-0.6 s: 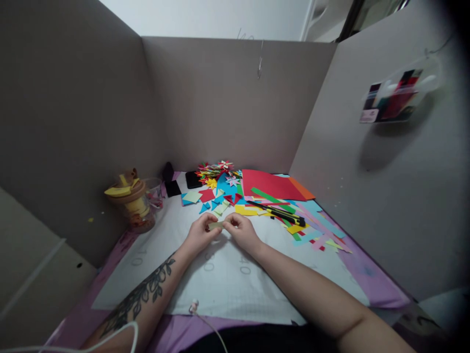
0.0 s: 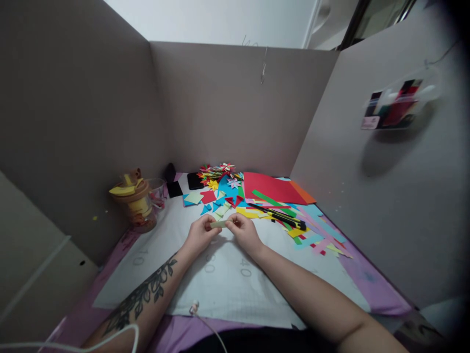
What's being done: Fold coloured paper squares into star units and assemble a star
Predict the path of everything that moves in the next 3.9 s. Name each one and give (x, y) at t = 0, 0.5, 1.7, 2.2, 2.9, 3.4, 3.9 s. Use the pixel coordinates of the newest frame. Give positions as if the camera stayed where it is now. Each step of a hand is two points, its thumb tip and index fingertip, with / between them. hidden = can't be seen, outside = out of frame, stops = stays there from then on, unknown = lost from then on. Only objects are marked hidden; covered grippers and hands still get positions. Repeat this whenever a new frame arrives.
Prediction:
pale green paper square: (220, 225) (221, 220) (221, 224) (221, 225) (222, 231) (218, 236) (222, 223)
left hand: (221, 229)/(215, 226) (223, 228)/(215, 225) (213, 218)/(215, 214) (217, 223)/(214, 213) (220, 226)/(217, 228) (219, 228)/(222, 231) (217, 230)/(213, 236)

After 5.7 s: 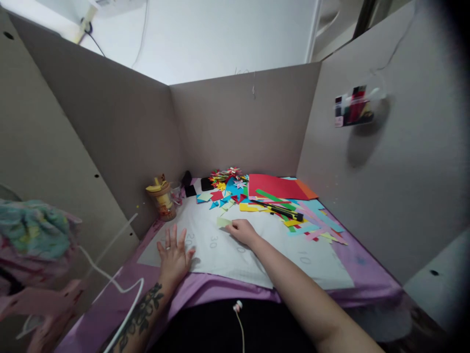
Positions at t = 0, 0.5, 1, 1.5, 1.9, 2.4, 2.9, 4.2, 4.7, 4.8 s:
pale green paper square: (223, 223) (230, 222) (238, 220) (226, 205) (229, 207) (232, 209) (229, 211) (233, 212) (228, 206) (226, 206)
right hand: (227, 228)/(232, 236) (233, 226)/(238, 234) (240, 214)/(242, 223) (232, 209)/(237, 216) (234, 208)/(238, 216) (235, 210)/(232, 211) (234, 213)/(233, 213) (234, 223)/(229, 213) (237, 214)/(230, 207) (235, 215)/(229, 209)

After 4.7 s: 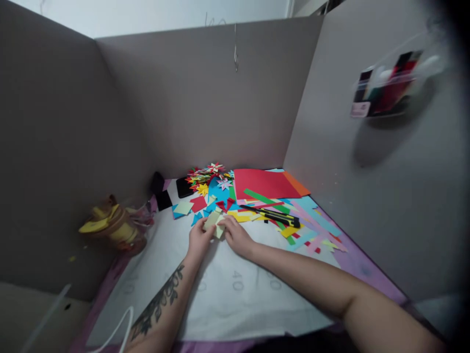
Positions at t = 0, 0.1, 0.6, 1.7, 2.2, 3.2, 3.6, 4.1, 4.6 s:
pale green paper square: (214, 224) (213, 225) (213, 235) (226, 251) (224, 249) (225, 250) (227, 254) (226, 252) (225, 250)
left hand: (215, 226)/(212, 219) (213, 230)/(209, 221) (215, 247)/(206, 230) (224, 272)/(230, 263) (223, 271)/(230, 260) (229, 272)/(231, 260) (231, 275)/(236, 268) stops
right hand: (227, 232)/(217, 225) (225, 235)/(217, 229) (223, 248)/(220, 251) (231, 248)/(232, 252) (229, 243)/(231, 248) (231, 248)/(231, 251) (235, 250)/(234, 253) (231, 244)/(232, 249) (231, 244)/(230, 248)

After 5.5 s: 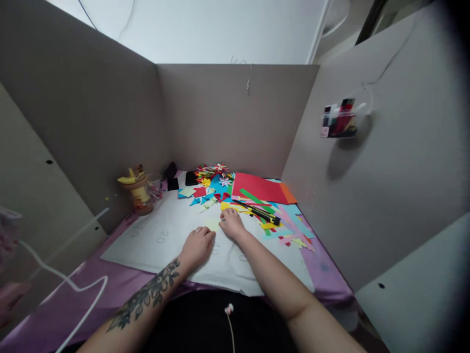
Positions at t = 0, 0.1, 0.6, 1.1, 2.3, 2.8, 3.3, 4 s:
left hand: (214, 240)/(216, 238) (214, 239)/(216, 238) (207, 236)/(211, 230) (207, 230)/(210, 230) (208, 230)/(208, 233) (209, 227)/(207, 231) (208, 227)/(208, 230) (205, 227)/(207, 222)
right hand: (221, 224)/(221, 219) (224, 221)/(222, 217) (215, 229)/(212, 231) (217, 228)/(212, 231) (219, 236)/(212, 237) (219, 236)/(213, 237) (220, 235)/(212, 237) (214, 241)/(207, 233)

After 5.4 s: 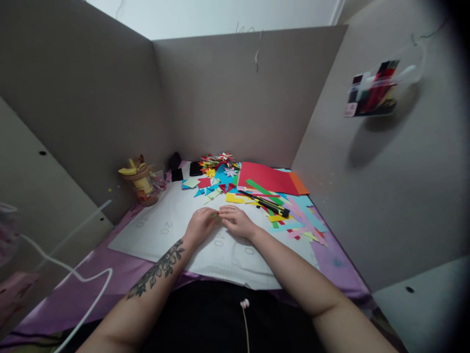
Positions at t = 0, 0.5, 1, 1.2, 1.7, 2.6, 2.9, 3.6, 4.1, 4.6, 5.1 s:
left hand: (215, 218)/(217, 214) (216, 218)/(214, 215) (209, 217)/(209, 213) (209, 220)/(212, 217) (212, 233)/(220, 232) (211, 234)/(220, 234) (210, 233)/(221, 228) (213, 235)/(219, 235) (213, 235)/(220, 234) (212, 235)/(218, 235) (206, 230)/(213, 220)
right hand: (223, 221)/(216, 218) (223, 212)/(224, 206) (219, 216)/(216, 216) (220, 218)/(218, 221) (224, 222)/(224, 225) (220, 217)/(221, 219) (220, 217)/(221, 218) (220, 216)/(221, 217) (230, 206)/(228, 204) (223, 225)/(219, 228) (224, 230)/(222, 234)

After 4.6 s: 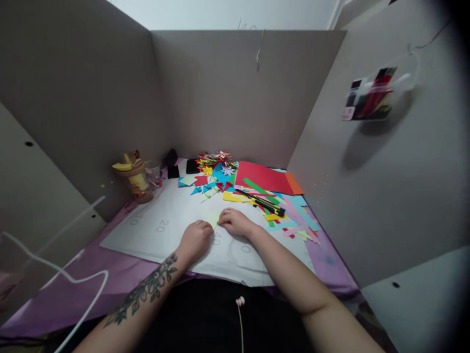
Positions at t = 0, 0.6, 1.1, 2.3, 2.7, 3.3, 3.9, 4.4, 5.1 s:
left hand: (209, 233)/(215, 233) (203, 229)/(211, 218) (201, 224)/(209, 216) (212, 218)/(212, 220) (210, 218)/(211, 220) (212, 218)/(211, 220) (211, 218)/(211, 219) (204, 212)/(206, 212) (208, 217)/(210, 216)
right hand: (221, 224)/(217, 226) (221, 229)/(219, 232) (224, 230)/(213, 231) (221, 231)/(214, 232) (224, 232)/(212, 226) (222, 234)/(214, 230) (223, 236)/(214, 231) (219, 235)/(211, 231) (219, 230)/(214, 227)

